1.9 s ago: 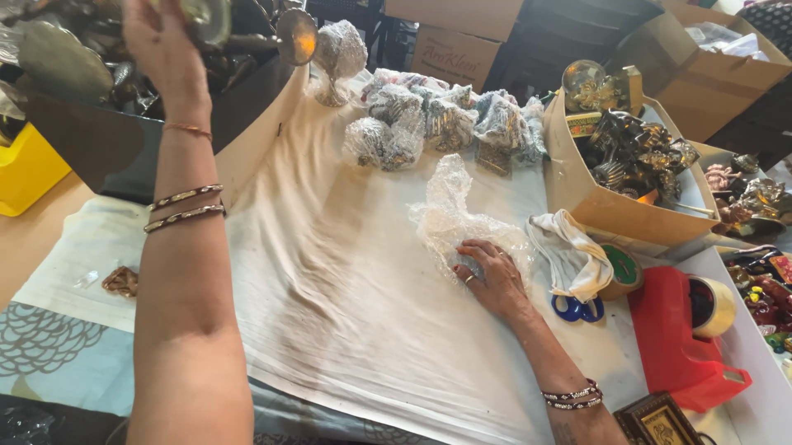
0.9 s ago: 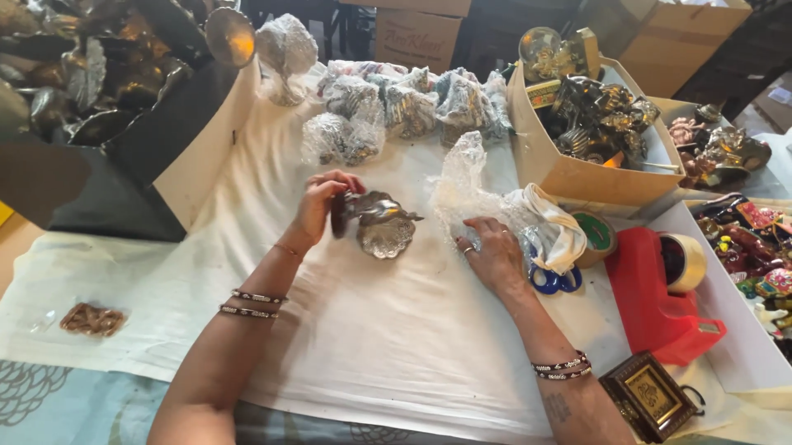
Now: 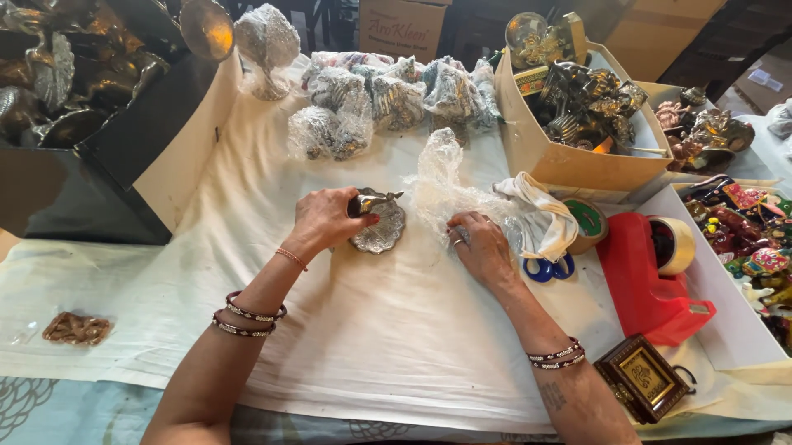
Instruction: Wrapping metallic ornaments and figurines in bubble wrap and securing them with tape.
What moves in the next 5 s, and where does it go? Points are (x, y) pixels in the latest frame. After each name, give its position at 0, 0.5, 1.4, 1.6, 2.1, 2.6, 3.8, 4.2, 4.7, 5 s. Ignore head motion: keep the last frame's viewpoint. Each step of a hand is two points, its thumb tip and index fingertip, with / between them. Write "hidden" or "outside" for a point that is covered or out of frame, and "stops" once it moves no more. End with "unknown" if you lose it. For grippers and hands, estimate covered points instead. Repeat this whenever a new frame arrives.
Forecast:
metal peacock ornament with fan tail: (372, 216) (404, 235) (415, 221) (418, 230) (421, 226) (415, 230) (423, 233) stops
clear bubble wrap sheet: (450, 198) (453, 180) (416, 236) stops
left hand: (380, 221)/(355, 213) (406, 245)/(391, 227) (401, 224)/(400, 195) (416, 235)/(406, 210) (406, 224)/(406, 202) (390, 215)/(389, 214) (410, 246)/(393, 234) (408, 247)/(393, 236) (416, 243)/(403, 226) (405, 242)/(397, 233)
right hand: (452, 234)/(452, 225) (474, 213)/(477, 206) (447, 250)/(440, 241) (474, 223)/(466, 215) (432, 237)/(448, 206) (431, 238)/(446, 213) (448, 225)/(452, 215) stops

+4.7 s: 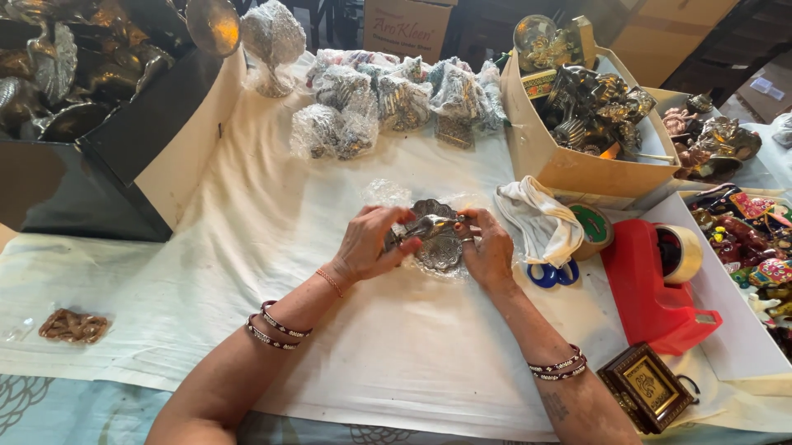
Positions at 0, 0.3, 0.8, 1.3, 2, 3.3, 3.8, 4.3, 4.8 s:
left hand: (423, 243)/(410, 225) (412, 241)/(403, 232) (407, 235)/(402, 228) (409, 242)/(406, 212) (415, 239)/(408, 213) (415, 239)/(402, 225) (415, 256)/(409, 216) (413, 252)/(409, 237) (417, 258)/(413, 219)

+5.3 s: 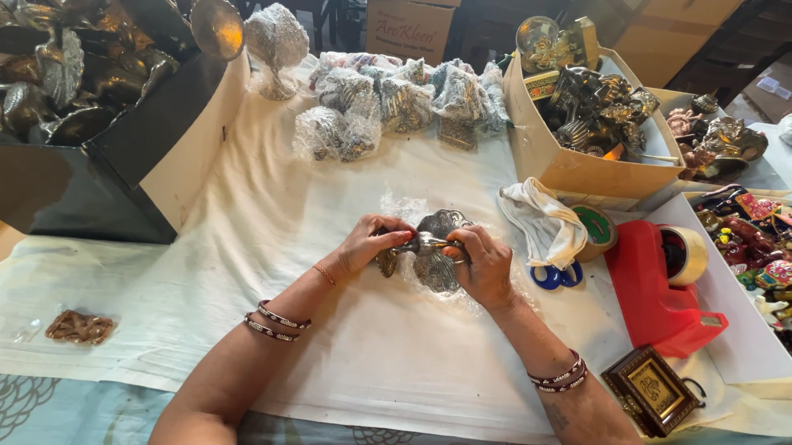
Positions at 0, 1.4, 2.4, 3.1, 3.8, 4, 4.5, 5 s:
metal peacock ornament with fan tail: (432, 246) (420, 249) (446, 220) (431, 228) stops
left hand: (408, 236)/(415, 237) (401, 227)/(410, 225) (385, 202)/(403, 191) (404, 233)/(404, 218) (411, 245)/(405, 227) stops
right hand: (441, 245)/(453, 237) (435, 245)/(442, 232) (450, 237)/(459, 230) (428, 260)/(434, 246) (431, 261)/(438, 242) stops

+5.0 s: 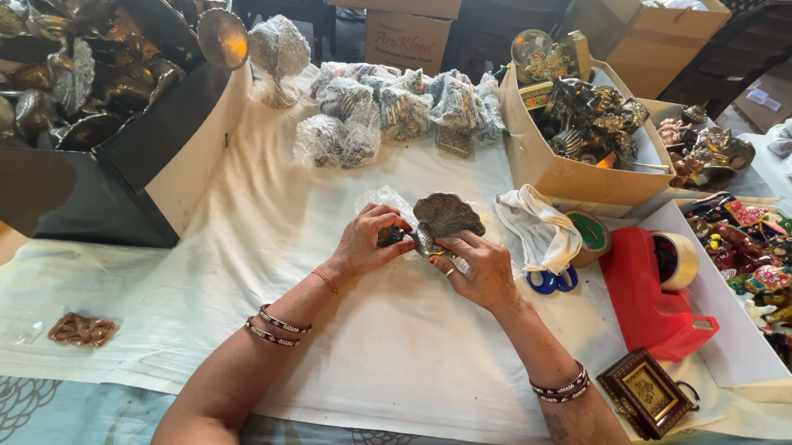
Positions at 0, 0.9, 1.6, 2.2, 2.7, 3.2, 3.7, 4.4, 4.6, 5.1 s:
left hand: (413, 247)/(405, 229) (415, 246)/(406, 224) (409, 249)/(409, 211) (408, 248)/(404, 198) (410, 250)/(401, 193) (421, 260)/(394, 185) (407, 235)/(407, 204) (400, 239)/(411, 214) stops
right hand: (431, 262)/(437, 241) (432, 256)/(443, 239) (425, 262)/(441, 242) (423, 262)/(439, 245) (429, 258)/(442, 242) (448, 245)/(457, 235) (422, 265)/(436, 248) (429, 253)/(443, 232) (429, 252)/(444, 230) (433, 247)/(453, 213)

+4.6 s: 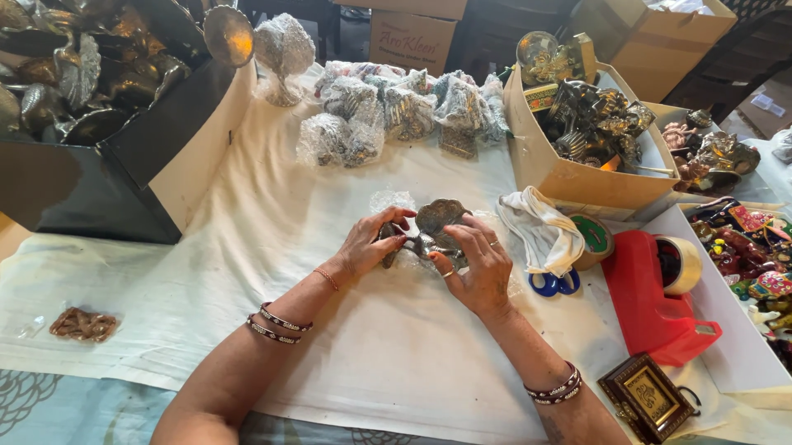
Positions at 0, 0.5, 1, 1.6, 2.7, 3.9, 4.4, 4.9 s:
metal peacock ornament with fan tail: (431, 230) (432, 232) (433, 232) (434, 231) (436, 229) (471, 215) (465, 220) (488, 210)
clear bubble wrap sheet: (422, 241) (422, 241) (422, 241) (422, 241) (422, 241) (434, 248) (430, 246) (447, 224)
left hand: (403, 239)/(413, 215) (403, 239)/(415, 216) (403, 237)/(414, 216) (403, 237)/(413, 217) (398, 238)/(412, 216) (405, 245)/(410, 212) (402, 245)/(387, 202) (421, 258)/(428, 224)
right hand: (432, 253)/(448, 231) (436, 248)/(457, 214) (438, 248)/(455, 220) (436, 251)/(450, 234) (437, 250)/(449, 238) (463, 233)/(480, 220) (457, 243)/(475, 229) (481, 225)/(498, 212)

